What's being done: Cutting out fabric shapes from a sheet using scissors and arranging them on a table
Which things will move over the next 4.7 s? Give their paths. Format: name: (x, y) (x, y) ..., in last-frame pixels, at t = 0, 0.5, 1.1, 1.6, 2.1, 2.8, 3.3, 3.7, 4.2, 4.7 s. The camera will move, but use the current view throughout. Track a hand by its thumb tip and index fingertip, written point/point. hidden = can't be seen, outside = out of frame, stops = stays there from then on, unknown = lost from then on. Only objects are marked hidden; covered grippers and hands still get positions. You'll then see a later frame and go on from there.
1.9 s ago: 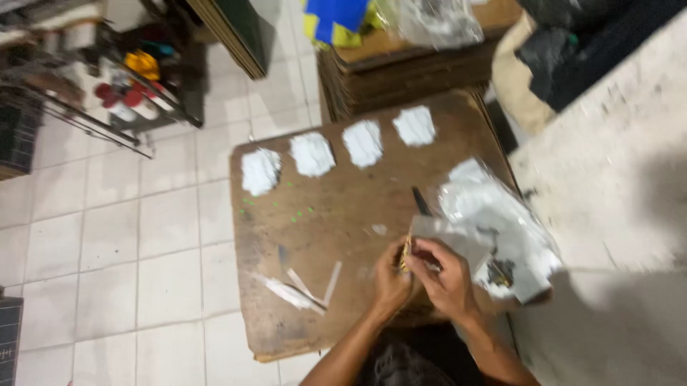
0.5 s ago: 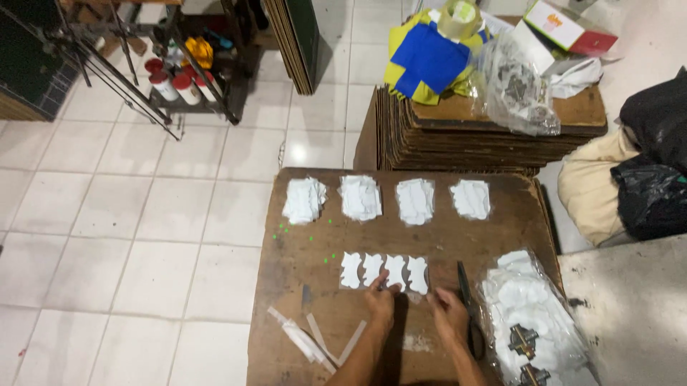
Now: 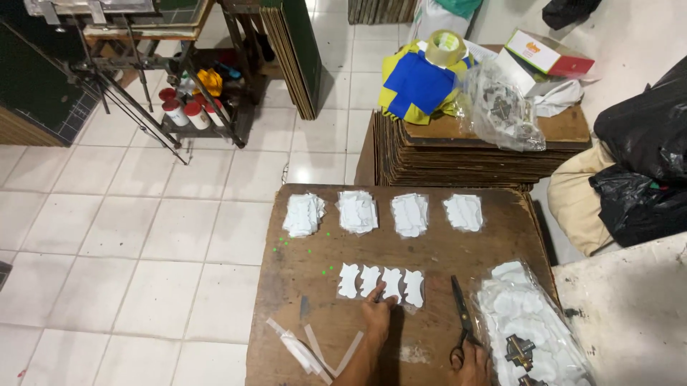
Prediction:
black scissors: (464, 322) (455, 340) (412, 304) (406, 276) (405, 273) (404, 271) (402, 262) (400, 258) (398, 250) (398, 248)
clear sheet with white wavy shapes: (381, 284) (380, 282) (378, 281) (380, 278) (380, 282) (379, 283) (380, 283) (380, 285) (379, 287) (363, 294)
left hand: (397, 297)/(385, 283) (392, 296)/(383, 282) (399, 295)/(381, 282) (399, 290)/(387, 281) (399, 297)/(387, 287) (399, 299)/(387, 288) (400, 298)/(387, 288) (399, 300)/(387, 290) (398, 303)/(386, 293) (390, 310)/(380, 300)
right hand: (452, 361)/(464, 337) (445, 360)/(449, 345) (420, 371)/(414, 358) (412, 351)/(410, 343) (410, 349)/(411, 341) (406, 348)/(411, 339) (405, 338)/(409, 331) (405, 332)/(409, 326) (404, 321)/(407, 316) (404, 323)/(410, 313)

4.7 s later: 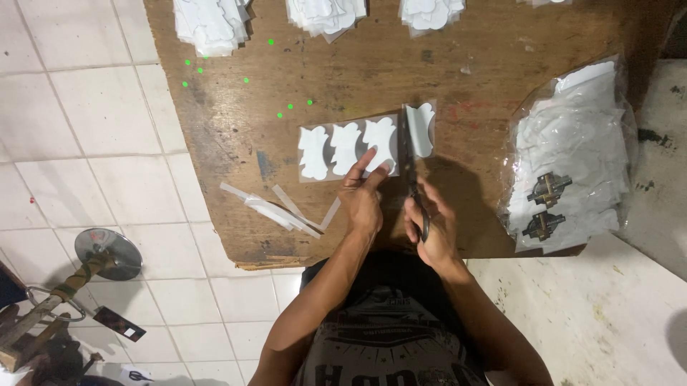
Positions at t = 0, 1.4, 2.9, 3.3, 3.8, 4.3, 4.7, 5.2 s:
black scissors: (412, 176) (415, 208) (413, 186) (412, 175) (411, 169) (436, 164) (455, 131) (455, 200)
clear sheet with white wavy shapes: (348, 148) (383, 134) (383, 138) (379, 138) (365, 146) (376, 148) (398, 145) (398, 126)
left hand: (387, 169)/(373, 153) (402, 158)/(381, 143) (403, 165)/(382, 148) (400, 165)/(379, 148) (393, 171)/(373, 154) (397, 174)/(389, 150) (393, 164)/(379, 142) (384, 153)/(377, 131)
right hand: (406, 199)/(414, 178) (416, 232)/(418, 209) (410, 210)/(415, 189) (409, 201)/(416, 179) (410, 192)/(415, 172) (420, 178)/(441, 148) (419, 169)/(463, 126) (449, 227)/(458, 191)

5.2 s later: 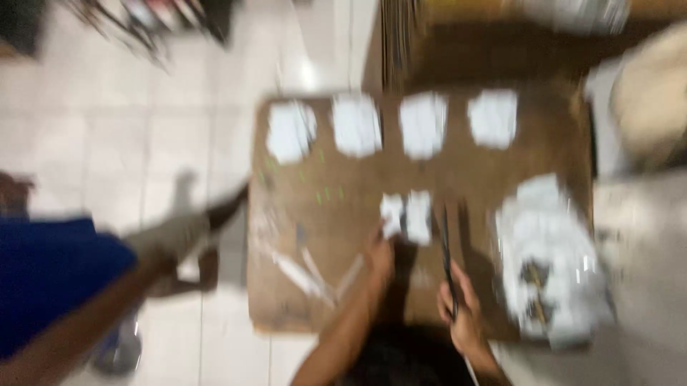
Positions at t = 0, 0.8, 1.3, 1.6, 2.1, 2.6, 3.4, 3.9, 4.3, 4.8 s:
black scissors: (448, 266) (415, 270) (414, 271) (415, 264) (414, 258) (412, 254) (416, 236) (482, 249) (482, 238) (482, 238)
clear sheet with white wavy shapes: (404, 217) (406, 217) (404, 220) (406, 220) (404, 221) (399, 222) (391, 227) (370, 241) (353, 252) (360, 216)
left hand: (392, 237)/(387, 220) (408, 233)/(392, 218) (408, 236)/(392, 222) (409, 235)/(393, 220) (410, 239)/(395, 225) (409, 237)/(393, 224) (401, 248)/(386, 232) (383, 256)/(373, 238) (363, 265)/(355, 245) (368, 221)/(361, 215)
right hand: (444, 287)/(451, 261) (421, 296)/(419, 283) (414, 302)/(419, 284) (416, 295)/(419, 278) (414, 285)/(418, 272) (413, 280)/(417, 268) (415, 259)/(421, 245) (474, 282)/(479, 261) (412, 225)/(421, 188) (413, 227)/(416, 209)

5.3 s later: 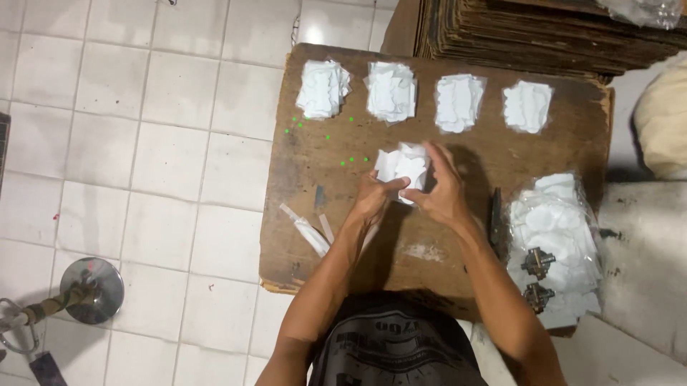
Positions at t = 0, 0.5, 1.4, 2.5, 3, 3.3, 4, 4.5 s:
clear sheet with white wavy shapes: (385, 166) (351, 153) (291, 170) (338, 153) (370, 152) (391, 148) (323, 91) (323, 91)
white wavy cutout piece: hidden hidden hidden hidden (387, 170) (408, 167) (525, 112) (524, 109)
white wavy cutout piece: hidden hidden (313, 150) (359, 140) (455, 113) (456, 105) stops
white wavy cutout piece: (409, 172) (381, 149) (342, 117) (391, 95) stops
left hand: (415, 180)/(405, 166) (379, 150)/(368, 145) (309, 162)/(297, 167) (363, 149)/(350, 149) (377, 161)/(382, 158) (402, 156)/(400, 152) (382, 191)/(377, 186) (400, 223)/(397, 216)
right hand: (403, 193)/(425, 144) (394, 168)/(396, 159) (353, 124)/(354, 107) (381, 135)/(383, 130) (460, 120)/(474, 111) (409, 166)/(407, 160) (519, 133)/(531, 132) (551, 315)/(563, 314)

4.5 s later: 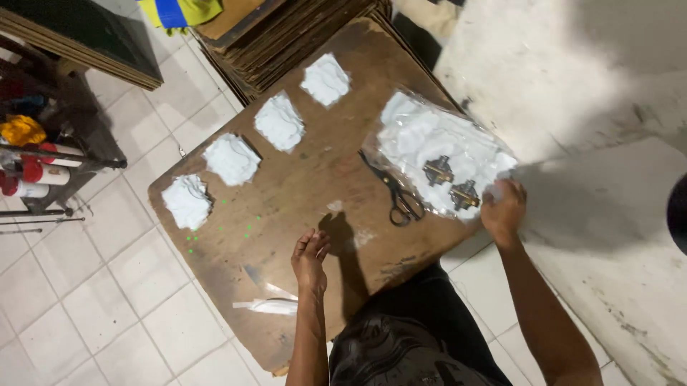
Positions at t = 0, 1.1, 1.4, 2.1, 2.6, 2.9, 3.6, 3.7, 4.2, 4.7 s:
black scissors: (393, 190) (393, 190) (393, 190) (393, 190) (393, 190) (393, 190) (393, 185) (393, 192) (351, 248) (339, 239)
clear sheet with two black-and-gold emblems: (451, 183) (508, 202) (451, 216) (297, 238) (274, 211) (305, 222) (301, 222) (300, 222) stops
left hand: (317, 236)/(314, 231) (386, 248)/(381, 239) (439, 264)/(413, 233) (301, 233)/(307, 242) (244, 238)/(240, 238) (321, 224)/(317, 217) (324, 217)/(312, 214) stops
right hand: (489, 191)/(493, 184) (536, 210)/(536, 201) (493, 222)/(495, 207) (331, 247)/(318, 217) (304, 199)/(308, 192) (327, 215)/(334, 210) (406, 219)/(409, 183) (406, 221)/(404, 194) (366, 254)/(366, 249) (351, 250)/(355, 250)

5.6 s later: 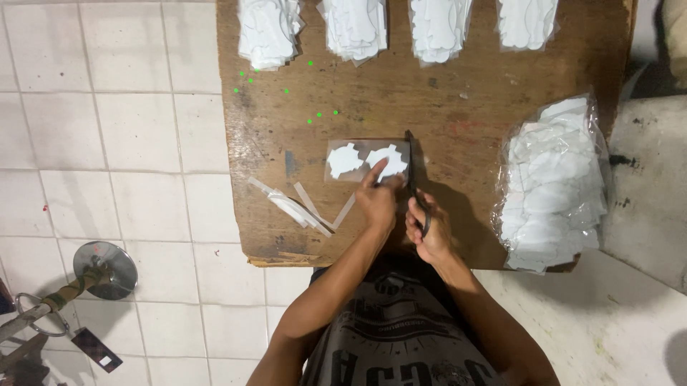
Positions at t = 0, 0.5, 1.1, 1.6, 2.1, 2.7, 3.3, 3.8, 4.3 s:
black scissors: (414, 184) (390, 153) (351, 213) (378, 196) (478, 170) (425, 213) (419, 187) (416, 187) (413, 172)
clear sheet with two black-and-gold emblems: (367, 161) (208, 234) (248, 213) (325, 181) (401, 156) (401, 143) stops
left hand: (402, 176)/(384, 160) (257, 217)/(222, 212) (285, 212)/(263, 200) (359, 202)/(350, 182) (401, 178)/(383, 155) (398, 160)/(381, 147) (405, 161)/(387, 147) (404, 165)/(386, 152) (404, 167)/(387, 153)
right hand: (412, 199)/(411, 195) (409, 170)/(407, 141) (372, 226)/(377, 196) (366, 188)/(385, 158) (443, 181)/(477, 145) (428, 237)/(420, 222) (420, 220)/(418, 209) (416, 224)/(417, 209) (415, 209)/(416, 194)

